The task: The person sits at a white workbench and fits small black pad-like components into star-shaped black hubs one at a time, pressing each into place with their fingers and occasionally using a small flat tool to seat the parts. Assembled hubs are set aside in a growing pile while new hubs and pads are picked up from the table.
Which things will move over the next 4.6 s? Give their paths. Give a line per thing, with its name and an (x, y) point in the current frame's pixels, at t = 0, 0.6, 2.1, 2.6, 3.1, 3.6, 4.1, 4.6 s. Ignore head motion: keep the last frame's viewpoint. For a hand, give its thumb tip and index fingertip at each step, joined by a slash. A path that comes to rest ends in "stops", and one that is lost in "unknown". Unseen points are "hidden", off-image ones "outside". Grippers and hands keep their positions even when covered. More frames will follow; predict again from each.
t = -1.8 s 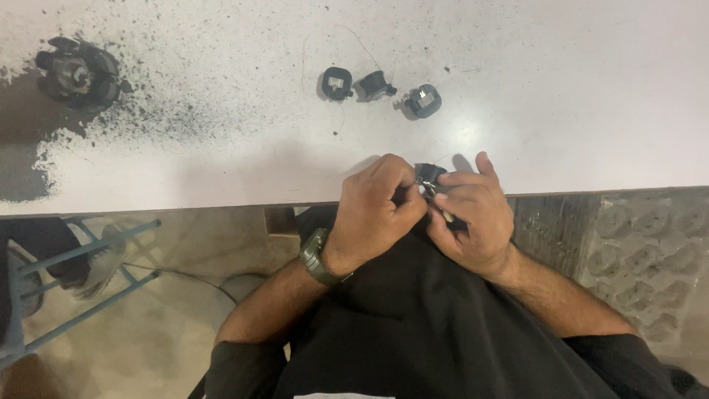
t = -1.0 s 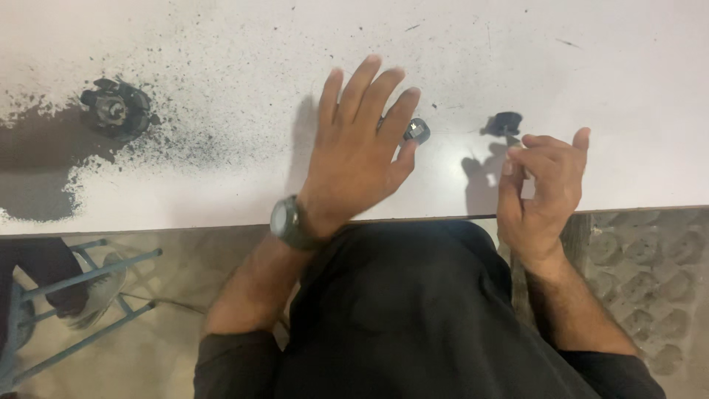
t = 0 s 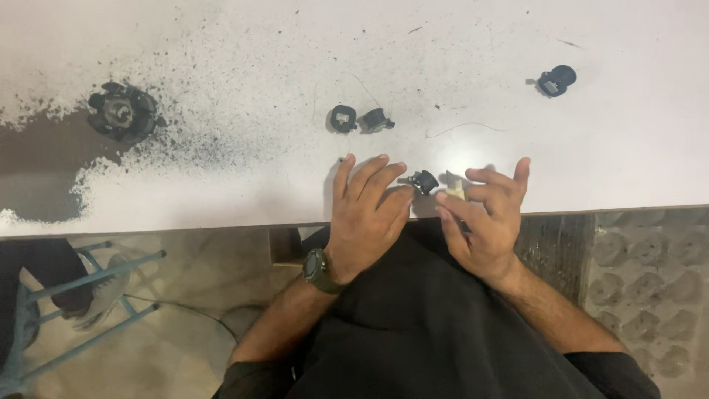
small black coil bobbin: (423, 182) (423, 187) (419, 180) (417, 185) (418, 188) (422, 189) (424, 194) (479, 131)
small blade with taped handle: (454, 186) (439, 215) (450, 186) (435, 166) (433, 169) (445, 188) (435, 214) (480, 152)
left hand: (408, 199)/(408, 192) (413, 205)/(412, 201) (397, 199)/(389, 181) (398, 192)/(397, 185) (405, 196)/(402, 188) (406, 199)/(395, 194) (410, 204)/(401, 200) (381, 145)/(378, 108)
right hand: (436, 207)/(439, 193) (431, 213)/(435, 204) (445, 208)/(437, 190) (417, 201)/(425, 178) (417, 206)/(425, 183) (431, 209)/(435, 197) (431, 220)/(434, 211) (478, 174)/(472, 164)

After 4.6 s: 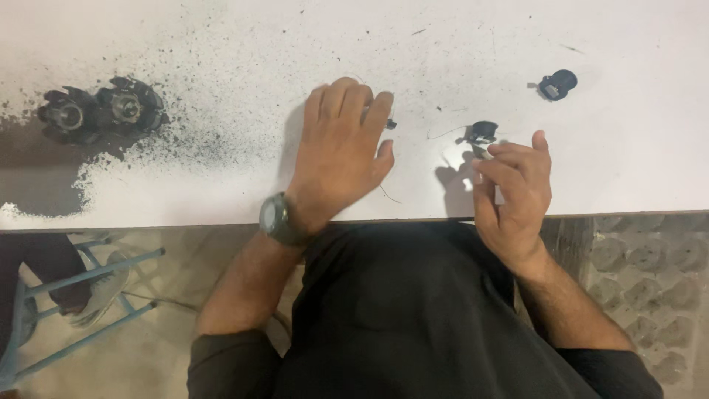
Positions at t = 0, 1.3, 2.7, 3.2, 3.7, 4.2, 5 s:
small black coil bobbin: (481, 133) (500, 112) stops
small black coil bobbin: (379, 120) (416, 187) stops
small blade with taped handle: (481, 154) (440, 168) (431, 219) (428, 210) (430, 164) (432, 170) (436, 169)
left hand: (383, 145)/(381, 109) (405, 199)/(405, 197) (404, 198)/(403, 195) (399, 198)/(399, 194) (412, 180)/(404, 179) (402, 197)/(398, 196) (399, 195)/(394, 185)
right hand: (478, 176)/(473, 166) (420, 207)/(431, 180) (425, 219)/(429, 215) (427, 209)/(424, 204) (416, 199)/(423, 176) (413, 206)/(425, 183) (416, 207)/(427, 182)

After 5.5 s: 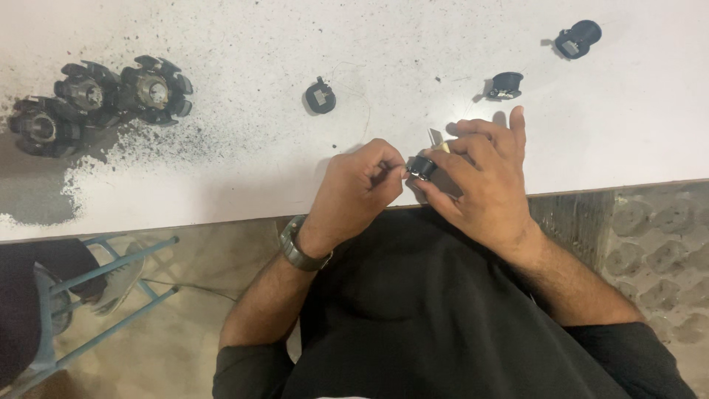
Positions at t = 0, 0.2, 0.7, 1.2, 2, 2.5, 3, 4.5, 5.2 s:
small black coil bobbin: (421, 167) (425, 166) (432, 171) (441, 165) (494, 100) stops
small black coil bobbin: (320, 98) (320, 98) (320, 98) (320, 98) (410, 157) (420, 160) stops
small blade with taped handle: (439, 142) (453, 147) (446, 201) (451, 189) (443, 136) (442, 138) (448, 139) (443, 191) (441, 193)
left hand: (404, 170)/(398, 170) (409, 173)/(402, 168) (418, 178)/(410, 172) (424, 176)/(418, 169) (423, 171)/(406, 147) (403, 171)/(410, 160) (409, 175)/(402, 164) (414, 180)/(414, 172) (411, 176)/(407, 170)
right hand: (420, 186)/(427, 156) (434, 182)/(439, 161) (438, 200)/(445, 191) (452, 187)/(454, 180) (424, 187)/(428, 149) (423, 179)/(433, 151) (426, 177)/(440, 155) (435, 188)/(438, 177) (435, 190)/(438, 187)

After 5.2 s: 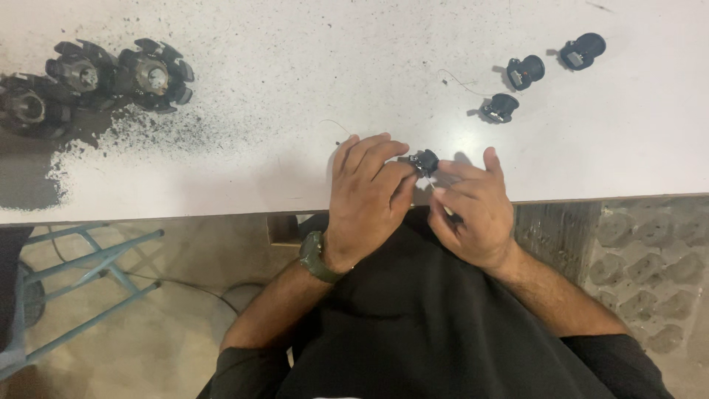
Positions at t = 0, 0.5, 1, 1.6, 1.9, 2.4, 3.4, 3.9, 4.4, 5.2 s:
small black coil bobbin: (424, 163) (424, 164) (420, 158) (421, 161) (422, 162) (421, 169) (428, 172) (499, 136) hidden hidden
small blade with taped handle: (440, 196) (436, 188) (437, 188) (442, 136) (442, 140) (438, 144) (439, 190) (674, 131) outside (497, 103)
left hand: (411, 178)/(408, 172) (410, 180)/(412, 172) (402, 177)/(396, 161) (407, 168)/(408, 158) (399, 179)/(400, 170) (404, 173)/(400, 165) (414, 184)/(407, 179) (473, 180)/(482, 104) (699, 36)/outside (205, 90)/(103, 67)
right hand: (434, 194)/(439, 191) (434, 189)/(434, 188) (436, 196)/(427, 197) (421, 183)/(432, 148) (422, 180)/(432, 155) (423, 187)/(432, 160) (434, 197)/(438, 191) (657, 143)/(702, 133) (699, 128)/outside (497, 112)/(521, 95)

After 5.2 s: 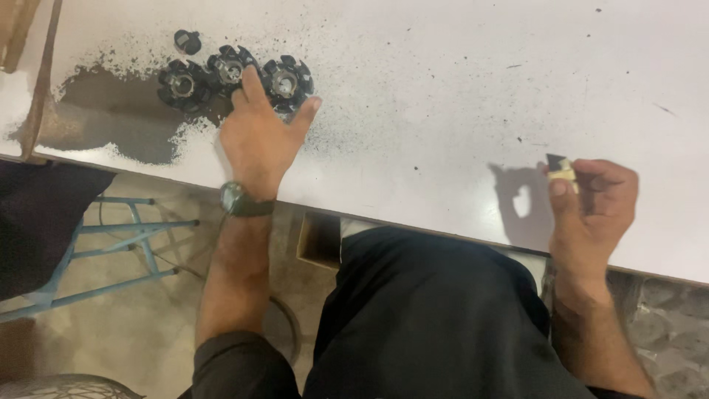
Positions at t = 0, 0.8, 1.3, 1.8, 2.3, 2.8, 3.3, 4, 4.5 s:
small blade with taped handle: (561, 172) (564, 215) (504, 217) (504, 219) (501, 225) (502, 221) (503, 224) (519, 211) (507, 211)
star-shaped black hub: (285, 84) (484, 193) (480, 198) (478, 200) (475, 201) (477, 202) (475, 202) (477, 202) (468, 201)
left hand: (314, 108)/(248, 75) (499, 245)/(524, 170) (480, 205)/(481, 183) (480, 206)/(478, 190) (473, 206)/(476, 193) (481, 211)/(481, 201) (476, 204)/(474, 195) (466, 199)/(461, 181) (470, 194)/(472, 174)
right hand: (560, 179)/(584, 170) (561, 223)/(587, 211) (500, 218)/(513, 206) (496, 220)/(508, 208) (490, 221)/(503, 211) (493, 217)/(504, 207) (492, 221)/(504, 212) (510, 210)/(524, 204) (495, 207)/(507, 198)

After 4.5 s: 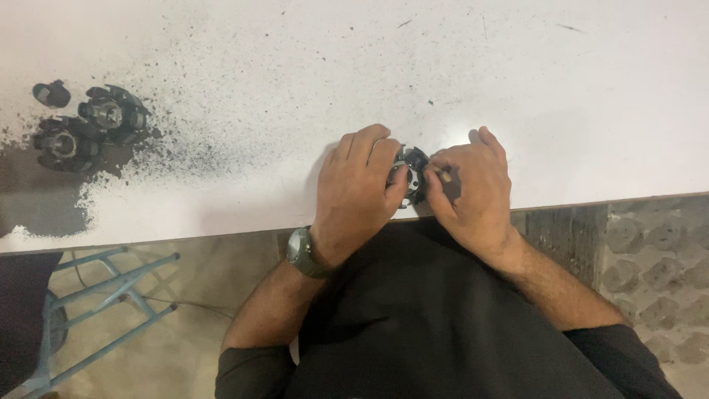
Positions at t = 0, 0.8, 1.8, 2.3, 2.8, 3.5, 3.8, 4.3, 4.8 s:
small blade with taped handle: (442, 174) (441, 176) (433, 188) (427, 189) (424, 184) (519, 125) (538, 114) (552, 110) (527, 143)
star-shaped black hub: (399, 176) (401, 178) (410, 180) (413, 182) (418, 179) (503, 124) (526, 112) stops
star-shaped black hub: (113, 114) (113, 114) (113, 114) (113, 114) (113, 114) (113, 114) (146, 110) (367, 53) (522, 4)
star-shaped black hub: (67, 144) (67, 144) (67, 144) (67, 144) (67, 144) (46, 139) (99, 132) (340, 152) (378, 171)
left hand: (399, 169)/(393, 148) (400, 164)/(399, 154) (400, 173)/(396, 162) (398, 184)/(395, 170) (400, 180)/(396, 168) (131, 97)/(38, 86) (175, 102)/(120, 94) (365, 194)/(324, 95) (412, 202)/(378, 135)
right hand: (431, 172)/(438, 161) (432, 177)/(437, 166) (427, 185)/(430, 178) (421, 188)/(424, 180) (421, 188)/(423, 180) (520, 135)/(526, 129) (545, 132)/(549, 124) (555, 125)/(565, 116) (522, 148)/(540, 138)

